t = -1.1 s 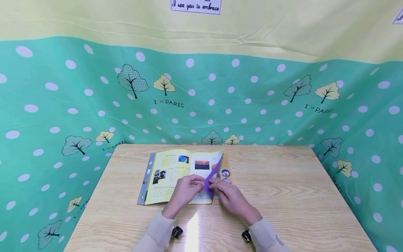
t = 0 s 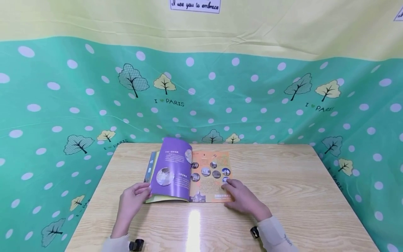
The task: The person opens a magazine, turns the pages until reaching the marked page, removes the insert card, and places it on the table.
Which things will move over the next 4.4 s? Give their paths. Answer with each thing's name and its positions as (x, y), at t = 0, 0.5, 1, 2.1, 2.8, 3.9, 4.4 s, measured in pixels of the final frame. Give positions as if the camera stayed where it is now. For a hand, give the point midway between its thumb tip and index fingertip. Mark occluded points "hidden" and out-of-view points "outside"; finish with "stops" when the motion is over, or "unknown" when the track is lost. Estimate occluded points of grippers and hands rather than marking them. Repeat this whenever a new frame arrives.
left hand: (147, 188) (141, 193) (141, 193) (182, 181) (200, 185) (156, 186) (143, 191)
right hand: (221, 196) (222, 197) (225, 189) (216, 182) (210, 186) (216, 197) (217, 196)

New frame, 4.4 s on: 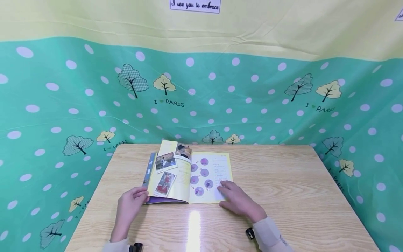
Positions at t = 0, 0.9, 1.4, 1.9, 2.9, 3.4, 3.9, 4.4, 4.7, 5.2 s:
left hand: (143, 192) (140, 194) (143, 190) (161, 185) (204, 188) (193, 186) (161, 186) (141, 193) (137, 198) (137, 200)
right hand: (217, 197) (225, 186) (225, 184) (221, 184) (214, 188) (214, 188) (217, 195) (219, 198) stops

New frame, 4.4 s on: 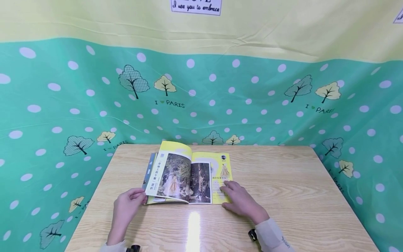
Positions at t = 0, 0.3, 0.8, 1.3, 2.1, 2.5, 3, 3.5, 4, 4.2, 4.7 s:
left hand: (141, 194) (138, 198) (138, 200) (138, 200) (145, 191) (168, 184) (204, 184) (206, 184) (182, 183) (169, 183) (148, 188)
right hand: (219, 198) (219, 198) (222, 199) (224, 197) (224, 189) (218, 187) (214, 189) (214, 189) (215, 192) (215, 193) (217, 198)

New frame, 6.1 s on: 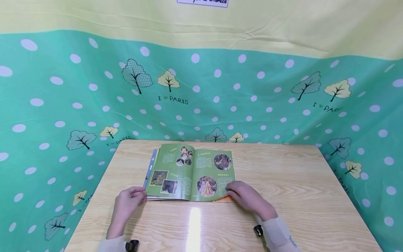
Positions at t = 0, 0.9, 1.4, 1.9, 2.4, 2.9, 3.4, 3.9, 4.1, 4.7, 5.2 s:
left hand: (141, 193) (147, 186) (167, 179) (189, 179) (205, 182) (188, 180) (154, 184) (141, 190) stops
right hand: (225, 192) (227, 189) (224, 186) (216, 188) (213, 189) (215, 189) (216, 196) (217, 196) (217, 195) (221, 196) (227, 188)

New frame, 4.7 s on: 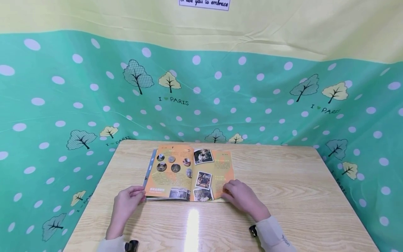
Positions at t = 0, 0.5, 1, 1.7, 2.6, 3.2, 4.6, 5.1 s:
left hand: (140, 192) (141, 192) (143, 189) (148, 185) (188, 179) (212, 182) (150, 186) (140, 193)
right hand: (220, 196) (227, 188) (225, 188) (225, 188) (223, 187) (218, 185) (220, 194) (220, 194)

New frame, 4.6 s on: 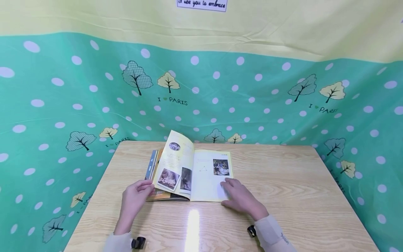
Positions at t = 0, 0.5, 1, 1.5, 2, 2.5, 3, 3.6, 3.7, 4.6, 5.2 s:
left hand: (149, 186) (139, 193) (140, 191) (144, 188) (148, 186) (161, 181) (179, 178) (195, 179) (199, 181) (158, 183) (141, 190)
right hand: (219, 194) (220, 194) (211, 193) (206, 194) (214, 196) (225, 181) (222, 183) (213, 185) (211, 185) (205, 188) (203, 194)

